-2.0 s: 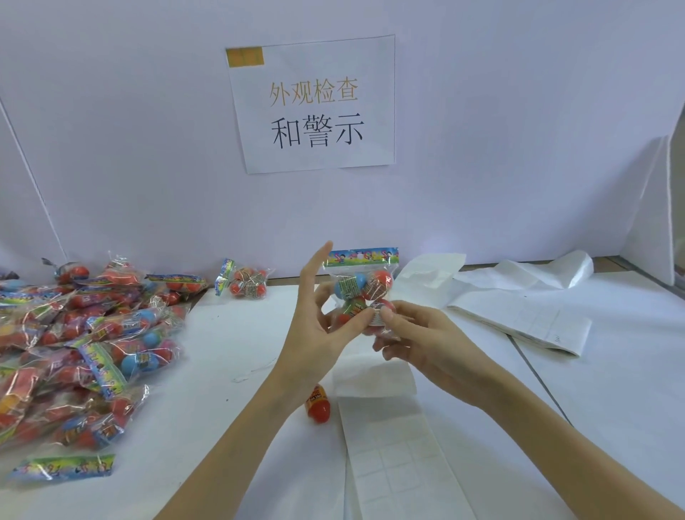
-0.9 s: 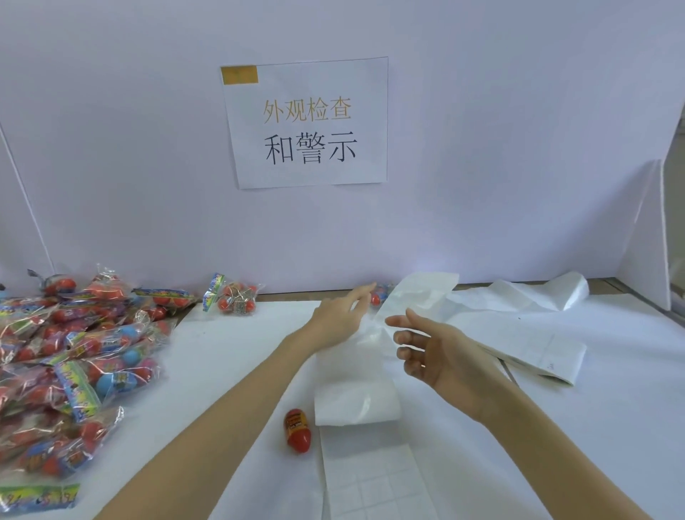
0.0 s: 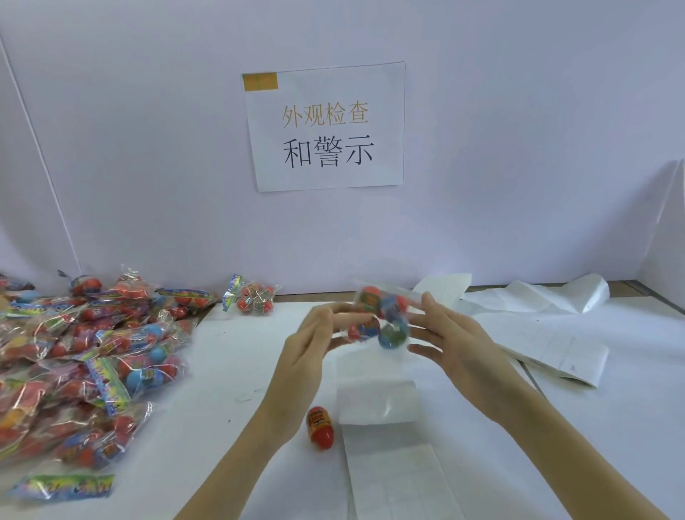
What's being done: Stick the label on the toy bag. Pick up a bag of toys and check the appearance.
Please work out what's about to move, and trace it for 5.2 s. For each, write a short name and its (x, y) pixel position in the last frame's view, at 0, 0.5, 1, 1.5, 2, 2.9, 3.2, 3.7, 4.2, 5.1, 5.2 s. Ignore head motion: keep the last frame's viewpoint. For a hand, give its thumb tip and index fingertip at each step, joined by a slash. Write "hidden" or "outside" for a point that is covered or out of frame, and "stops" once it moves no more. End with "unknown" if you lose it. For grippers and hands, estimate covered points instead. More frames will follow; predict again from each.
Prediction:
clear bag of red and blue toy eggs: (380, 315) (389, 351) (398, 347) (386, 329) (375, 354) (349, 348) (357, 342) (389, 382) (363, 379) (366, 360) (365, 358)
left hand: (327, 312)/(367, 318) (369, 342)/(349, 306) (347, 333)/(352, 321) (350, 342)/(358, 339) (345, 332)/(344, 320) (321, 313)/(324, 324) (320, 312)/(321, 325) (346, 308)/(373, 322) (348, 327)/(349, 324) (348, 325)/(352, 327) (343, 321)/(350, 324)
right hand: (424, 296)/(396, 304) (403, 318)/(400, 324) (420, 313)/(419, 319) (404, 322)/(393, 322) (392, 340)/(380, 340) (375, 353)/(369, 344) (384, 361)/(375, 341) (420, 344)/(385, 330) (396, 335)/(386, 347) (400, 328)/(380, 331) (401, 326)/(379, 327)

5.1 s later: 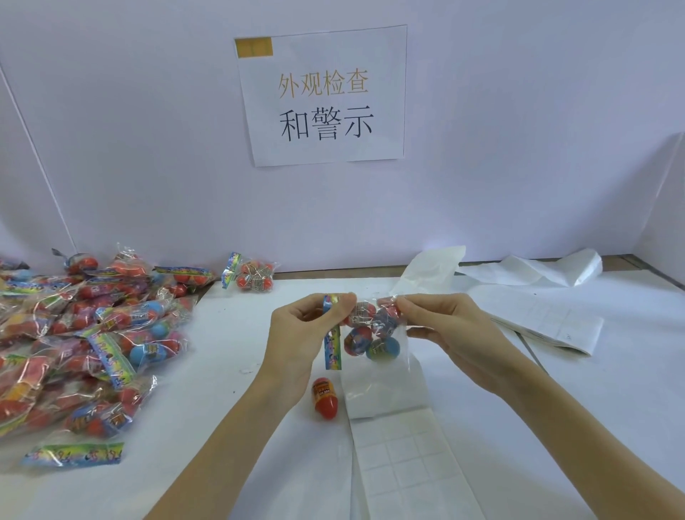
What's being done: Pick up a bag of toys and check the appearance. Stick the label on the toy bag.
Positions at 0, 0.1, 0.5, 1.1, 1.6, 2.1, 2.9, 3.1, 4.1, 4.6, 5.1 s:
clear bag of red and blue toy eggs: (368, 330) (368, 328) (373, 300) (371, 309) (326, 286) (355, 313) (349, 315) (348, 314) (332, 297) (363, 294) (362, 294)
long white label backing strip: (387, 403) (387, 403) (387, 403) (387, 403) (386, 369) (390, 371) (382, 376) (377, 378) (389, 387) stops
small white warning label: hidden hidden hidden hidden hidden hidden hidden hidden (366, 308) (380, 310) (379, 313)
left hand: (350, 296)/(353, 300) (346, 292)/(352, 296) (336, 275)/(348, 272) (371, 314)/(344, 280) (312, 299)/(339, 299) (370, 335)/(368, 334) (362, 324)/(365, 336) (359, 321)/(362, 339) (337, 300)/(351, 303) (353, 301)/(339, 259) (369, 308)/(338, 268)
right hand: (402, 299)/(382, 303) (403, 297)/(381, 299) (397, 308)/(390, 287) (396, 300)/(389, 299) (382, 368)/(381, 346) (397, 318)/(389, 319) (374, 358)/(363, 348) (364, 357)/(359, 352) (383, 310)/(381, 306) (393, 306)/(392, 282) (390, 309)/(398, 278)

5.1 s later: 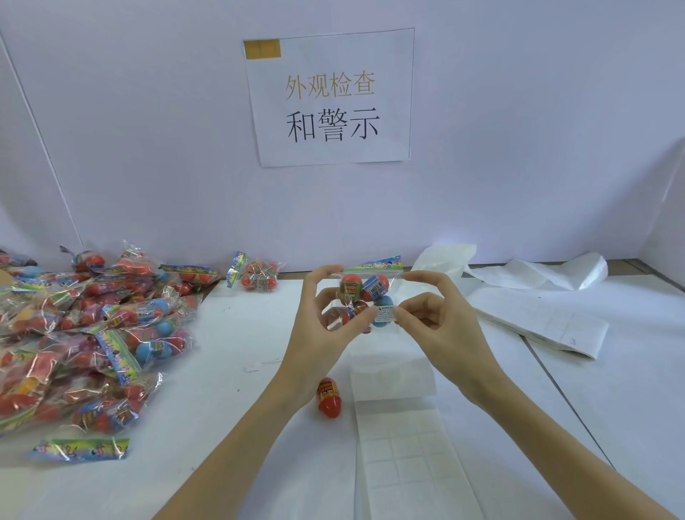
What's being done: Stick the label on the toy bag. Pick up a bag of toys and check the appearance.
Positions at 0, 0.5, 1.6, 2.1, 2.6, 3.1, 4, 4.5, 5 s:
clear bag of red toy eggs: (255, 273) (255, 273) (254, 273) (340, 276) (393, 314) (399, 312) (370, 305) (375, 318) (366, 304)
left hand: (374, 309)/(343, 269) (383, 312)/(345, 271) (287, 288)/(277, 276) (343, 274)/(319, 246) (369, 285)/(376, 297) (360, 292)/(368, 293) (343, 287)/(351, 289) (349, 287)/(354, 305) (333, 275)/(337, 287)
right hand: (395, 310)/(403, 279) (382, 309)/(382, 304) (514, 225)/(469, 228) (426, 281)/(409, 278) (402, 294)/(395, 297) (422, 281)/(402, 281) (392, 304)/(385, 301) (411, 290)/(385, 304) (383, 325)/(379, 306)

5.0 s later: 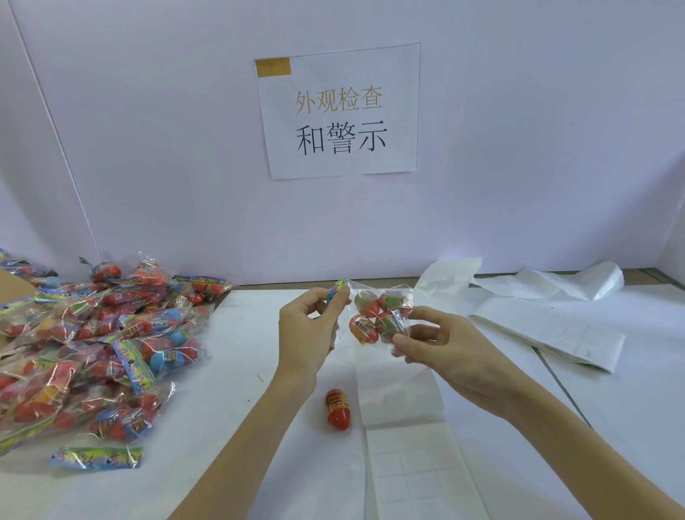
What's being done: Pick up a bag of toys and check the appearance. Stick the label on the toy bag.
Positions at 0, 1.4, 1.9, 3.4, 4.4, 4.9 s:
clear bag of red toy eggs: (375, 315) (378, 305) (340, 290) (370, 313) (352, 309) (369, 305)
long white label backing strip: (401, 410) (401, 410) (401, 410) (389, 368) (386, 375) (386, 375)
small white warning label: hidden hidden hidden (404, 342) (404, 308) (389, 329)
left hand: (342, 287)/(346, 298) (342, 294)/(343, 291) (336, 296)/(324, 259) (382, 332)/(386, 336) (355, 304)/(371, 318) (377, 321)/(387, 297)
right hand: (392, 337)/(388, 318) (387, 340)/(385, 326) (388, 416)/(380, 335) (406, 341)/(403, 340) (417, 309)/(410, 304) (401, 325)/(404, 290)

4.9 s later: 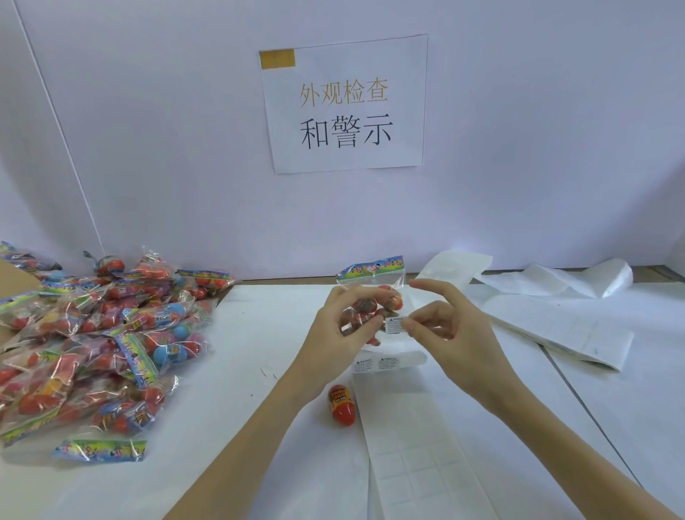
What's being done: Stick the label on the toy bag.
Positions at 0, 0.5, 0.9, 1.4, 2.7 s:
clear bag of red toy eggs: (374, 300) (379, 304) (384, 301) (380, 328) (383, 330)
small white warning label: (394, 325) (393, 330) (398, 328) (402, 331) (408, 318)
left hand: (382, 317)/(391, 292) (387, 323)/(397, 301) (397, 319)/(364, 253) (371, 296)/(369, 299) (348, 283)/(356, 303)
right hand: (406, 321)/(409, 286) (403, 327)/(409, 292) (402, 319)/(401, 328) (411, 310)/(403, 318) (403, 324)/(413, 359)

